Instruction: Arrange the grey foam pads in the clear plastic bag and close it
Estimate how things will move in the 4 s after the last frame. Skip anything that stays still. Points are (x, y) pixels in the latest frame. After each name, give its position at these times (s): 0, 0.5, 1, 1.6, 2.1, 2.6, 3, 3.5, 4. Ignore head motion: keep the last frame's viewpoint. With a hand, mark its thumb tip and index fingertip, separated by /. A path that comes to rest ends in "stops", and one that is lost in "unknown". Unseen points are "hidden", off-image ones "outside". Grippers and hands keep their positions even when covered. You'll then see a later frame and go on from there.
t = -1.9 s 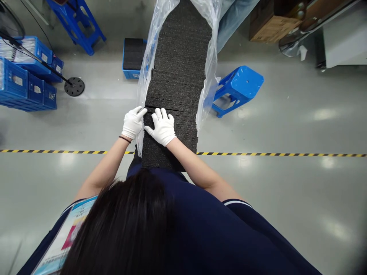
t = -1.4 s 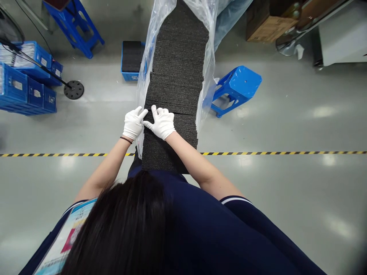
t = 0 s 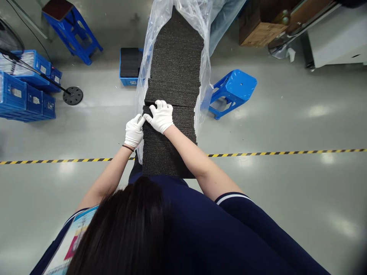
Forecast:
stack of grey foam pads: (169, 142) (169, 141) (169, 141) (168, 138) (168, 138) (168, 137) stops
right hand: (144, 113)/(152, 108) (142, 110)/(151, 104) (142, 108)/(151, 98) (142, 108)/(150, 100) (140, 97)/(152, 88) (141, 98)/(149, 93) (141, 94)/(151, 83) (143, 87)/(153, 87) (146, 88)/(152, 86)

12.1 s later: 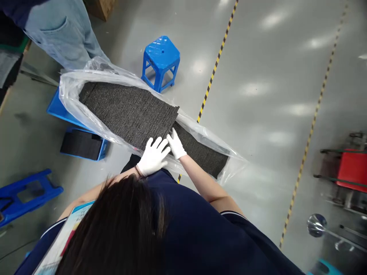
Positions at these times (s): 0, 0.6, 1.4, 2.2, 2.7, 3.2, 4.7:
left hand: (165, 157)/(168, 148) (167, 152)/(166, 139) (160, 150)/(167, 141) stops

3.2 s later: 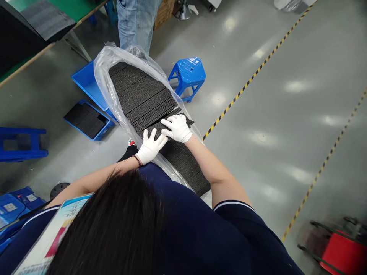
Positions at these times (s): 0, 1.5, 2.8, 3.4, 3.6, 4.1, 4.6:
stack of grey foam pads: (146, 100) (146, 104) (148, 108) stops
left hand: (157, 145)/(167, 140) (159, 146)/(168, 142) (159, 146)/(169, 143) (160, 145)/(169, 142) (160, 146)/(170, 142) (162, 147)/(171, 143) (164, 147)/(172, 143)
right hand: (161, 132)/(161, 121) (153, 125)/(157, 118) (146, 118)/(149, 109) (143, 116)/(145, 106) (141, 114)/(145, 107) (140, 113)/(144, 103) (140, 113)/(143, 100)

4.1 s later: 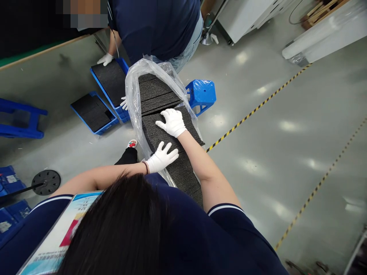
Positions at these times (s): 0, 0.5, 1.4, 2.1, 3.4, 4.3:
stack of grey foam pads: (164, 117) (164, 117) (166, 119) (166, 124) stops
right hand: (156, 121)/(161, 112) (155, 121)/(160, 109) (151, 114)/(157, 100) (149, 111)/(155, 106) (144, 106)/(149, 100) (141, 99)/(147, 94)

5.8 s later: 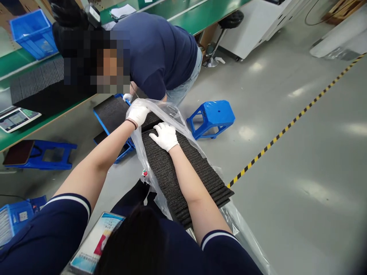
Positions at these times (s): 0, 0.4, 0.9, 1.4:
left hand: (148, 109)/(150, 105) (150, 129)/(152, 125) (144, 121)/(148, 119) (146, 124)/(150, 123)

